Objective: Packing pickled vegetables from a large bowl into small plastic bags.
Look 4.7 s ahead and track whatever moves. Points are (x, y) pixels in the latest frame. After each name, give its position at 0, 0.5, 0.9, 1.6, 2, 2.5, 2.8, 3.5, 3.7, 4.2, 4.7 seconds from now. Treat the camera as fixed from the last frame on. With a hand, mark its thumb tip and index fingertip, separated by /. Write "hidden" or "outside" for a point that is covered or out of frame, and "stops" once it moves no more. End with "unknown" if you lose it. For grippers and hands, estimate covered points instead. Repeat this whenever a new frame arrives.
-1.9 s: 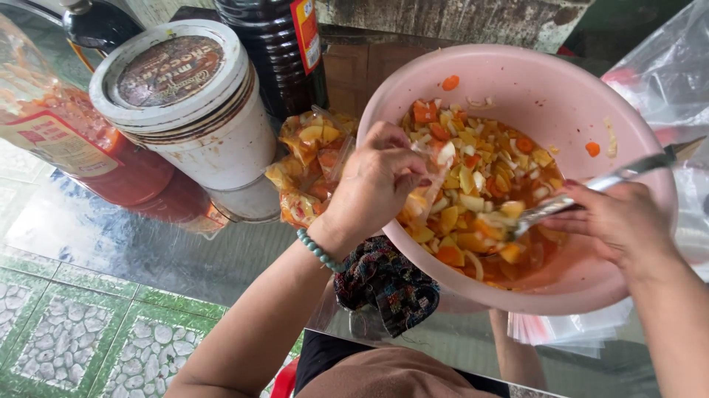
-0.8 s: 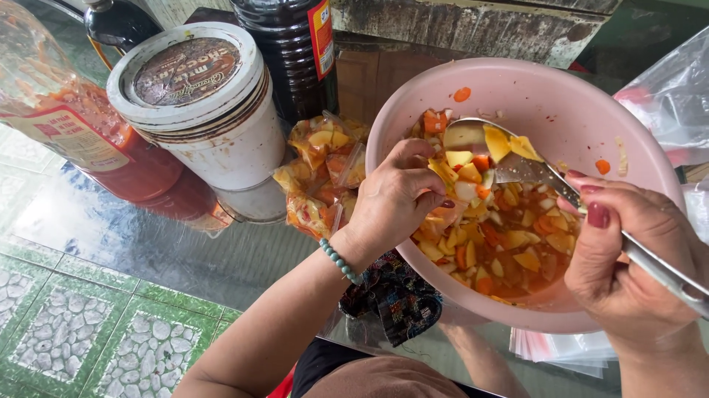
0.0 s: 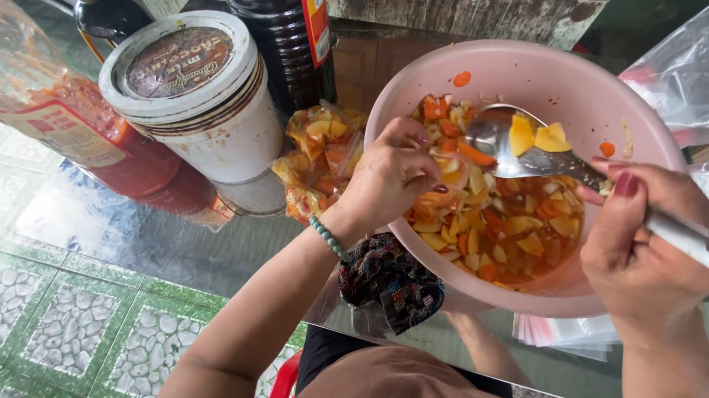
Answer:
large metal spoon: (571, 166) (552, 210) (570, 201) (593, 209) (594, 155) (596, 217) (522, 145) stops
small clear zip bag: (445, 186) (447, 191) (436, 197) (441, 192) (450, 192) (446, 198) (450, 198) (445, 195) (445, 195) (442, 191) (453, 195)
left hand: (431, 180)/(431, 173) (432, 191)/(435, 181) (425, 187)/(426, 176) (425, 185)/(431, 177) (436, 190)/(439, 183) (431, 195)/(434, 186) (434, 199)/(445, 189) (433, 204)/(435, 195) (433, 205)/(435, 196) (428, 170)/(441, 160) (437, 183)/(438, 176)
right hand: (627, 178)/(619, 173) (567, 183)/(570, 200) (645, 167)/(631, 181) (655, 177)/(639, 192) (705, 154)/(661, 161) (647, 197)/(658, 187) (666, 229)/(668, 217) (494, 206)/(467, 169) (482, 226)/(457, 206) (471, 208)/(467, 193) (495, 200)/(492, 190)

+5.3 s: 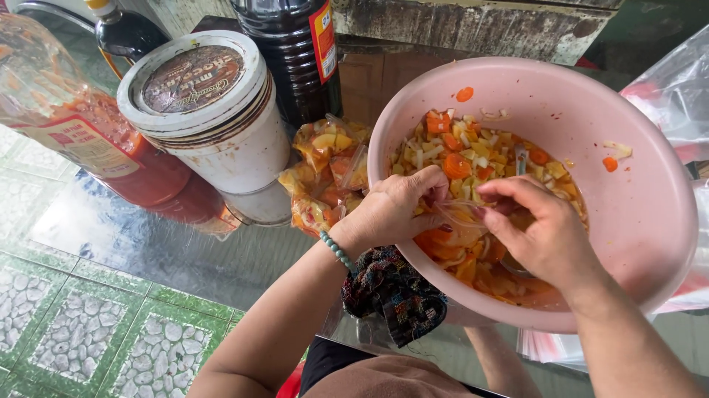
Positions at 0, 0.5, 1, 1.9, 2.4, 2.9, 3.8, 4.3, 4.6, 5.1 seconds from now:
small clear zip bag: (456, 227) (462, 229) (465, 234) (457, 244) (459, 259) (460, 255) (477, 250) (383, 143) (352, 171) (352, 171)
left hand: (442, 224)/(435, 197) (441, 221)/(433, 193) (450, 240)/(461, 205) (449, 229)/(453, 219) (450, 237)/(458, 231) (469, 239)/(455, 233) (463, 220)/(473, 216) (366, 116)/(356, 121) (370, 103)/(355, 101) (458, 172)/(470, 152)
right hand: (486, 219)/(479, 196) (488, 181)/(481, 181) (499, 246)/(497, 227) (487, 238)/(492, 217) (483, 245)/(482, 219) (479, 245)/(490, 214) (499, 247)/(506, 221) (652, 230)/(685, 223) outside outside

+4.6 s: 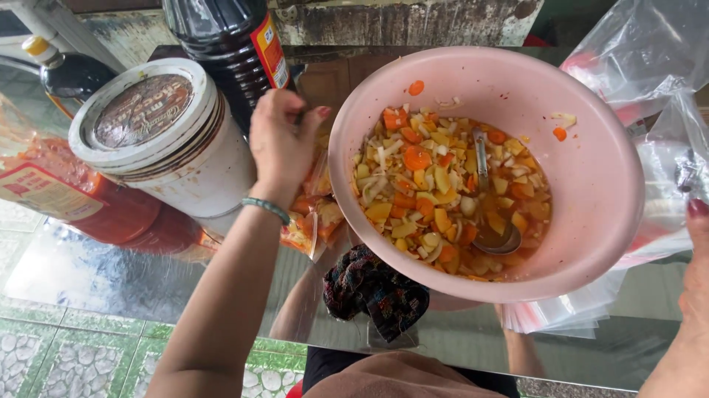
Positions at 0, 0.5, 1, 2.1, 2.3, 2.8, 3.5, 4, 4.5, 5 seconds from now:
small clear zip bag: hidden hidden hidden hidden (647, 190) (413, 232) (430, 183) (458, 108) (461, 112) (456, 123)
left hand: (321, 110)/(305, 110) (422, 165)/(431, 145) (449, 154)/(454, 114) (364, 265)/(371, 246) (360, 258)/(350, 255) (383, 186)/(418, 200) (446, 164)/(441, 135) (453, 95)/(456, 98) (461, 114)/(464, 113) (462, 125)/(467, 124)
right hand: (689, 213)/(691, 212) (673, 255)/(686, 260) (629, 258)/(643, 262) unknown

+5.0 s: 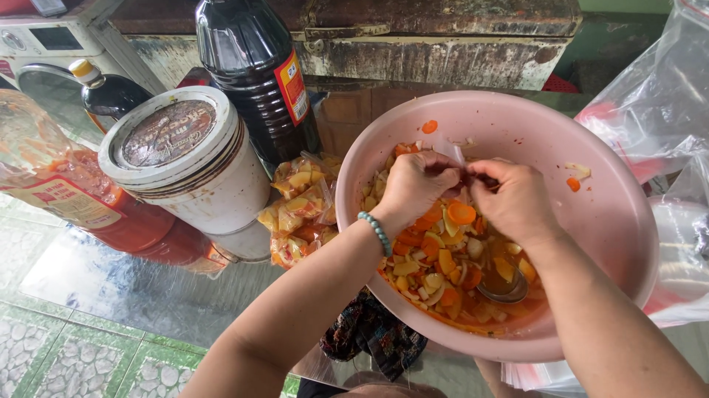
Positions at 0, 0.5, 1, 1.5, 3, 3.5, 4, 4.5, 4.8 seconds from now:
large metal spoon: (498, 271) (498, 271) (498, 271) (498, 271) (533, 180) (515, 198) (468, 200) (391, 251) (531, 223)
small clear zip bag: (454, 168) (455, 180) (475, 182) (468, 190) (385, 230) (391, 230) (412, 232) (405, 222) (399, 229)
left hand: (459, 170)/(464, 169) (459, 175)/(462, 180) (468, 184)/(462, 192) (449, 202)/(453, 173) (379, 232)/(377, 224) (382, 233)/(383, 222) (411, 214)/(410, 208) (397, 212)/(397, 206) (392, 222)/(390, 217)
right hand: (469, 180)/(460, 168) (474, 181)/(464, 174) (494, 164)/(493, 159) (484, 183)/(476, 178) (554, 157)/(555, 165) (552, 171)/(546, 176) (579, 155)/(562, 167) (520, 204)/(521, 192) (561, 182)/(569, 195)

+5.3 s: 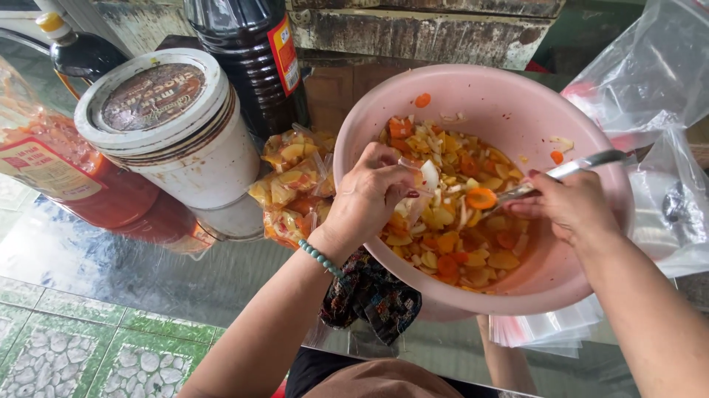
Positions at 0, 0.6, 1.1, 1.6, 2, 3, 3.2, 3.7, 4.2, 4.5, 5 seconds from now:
large metal spoon: (532, 188) (549, 137) (517, 169) (557, 198) (549, 214) (562, 211) (547, 255) (544, 249) stops
small clear zip bag: (414, 197) (420, 205) (414, 212) (418, 220) (407, 212) (423, 213) (425, 213) (428, 210) (424, 219) stops
left hand: (405, 190)/(412, 182) (418, 187)/(423, 183) (407, 199)/(410, 194) (404, 220)/(406, 214) (394, 217)/(397, 213) (407, 218)/(409, 210) (407, 221)/(409, 216) (410, 226)/(411, 221) (410, 223)/(413, 216) (407, 227)/(411, 218) (408, 223)/(408, 212)
right hand: (533, 172)/(527, 177) (610, 114)/(589, 122) (541, 166)/(539, 160) (562, 179)/(577, 198) (558, 196)/(550, 204) (575, 206)/(574, 205) (586, 232)/(604, 221) (444, 209)/(453, 171) (455, 229)/(447, 212) (442, 212)/(424, 210) (445, 245)/(437, 224)

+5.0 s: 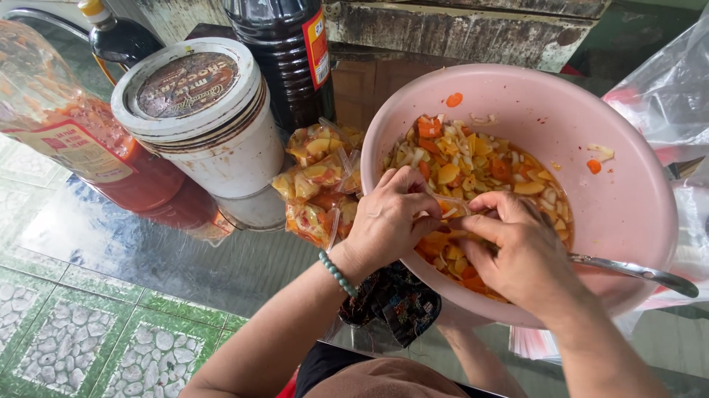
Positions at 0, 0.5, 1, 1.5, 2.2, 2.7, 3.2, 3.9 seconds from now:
small clear zip bag: (445, 221) (453, 213) (448, 234) (454, 242) (449, 244) (450, 242) (461, 248) (472, 248)
left hand: (433, 222)/(434, 210) (433, 193)/(435, 192) (431, 231)/(437, 212) (443, 239)/(442, 236) (444, 231)/(453, 226) (446, 225)/(450, 198) (452, 234)/(456, 221) (467, 214)/(464, 218)
right hand: (471, 246)/(464, 225) (493, 225)/(482, 215) (486, 232)/(479, 217) (492, 246)/(476, 235) (483, 239)/(471, 227) (484, 239)/(482, 205) (489, 242)/(480, 210) (484, 231)/(494, 209)

